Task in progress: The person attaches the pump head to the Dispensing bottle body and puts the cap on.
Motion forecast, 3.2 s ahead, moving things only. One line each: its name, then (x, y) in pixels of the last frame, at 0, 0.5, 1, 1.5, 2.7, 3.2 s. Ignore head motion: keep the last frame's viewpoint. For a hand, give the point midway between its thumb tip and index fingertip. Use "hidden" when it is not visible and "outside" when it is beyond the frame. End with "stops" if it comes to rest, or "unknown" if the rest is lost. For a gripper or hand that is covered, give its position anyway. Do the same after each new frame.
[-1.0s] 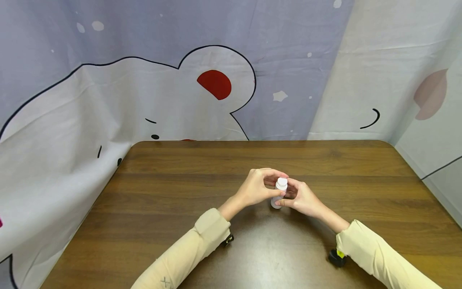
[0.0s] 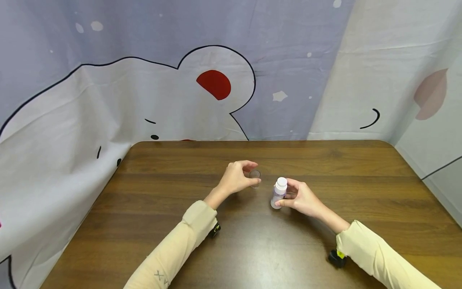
clear plastic cap: (255, 178) (254, 178) (255, 179) (254, 179) (262, 175) (266, 172)
left hand: (258, 172) (258, 174) (258, 176) (257, 178) (265, 174) (269, 172)

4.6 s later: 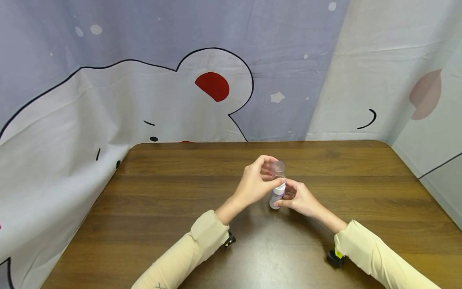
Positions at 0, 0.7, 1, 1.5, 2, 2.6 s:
clear plastic cap: (279, 171) (280, 178) (280, 180) stops
left hand: (279, 170) (281, 178) (281, 180) (281, 182) (281, 183) (285, 180)

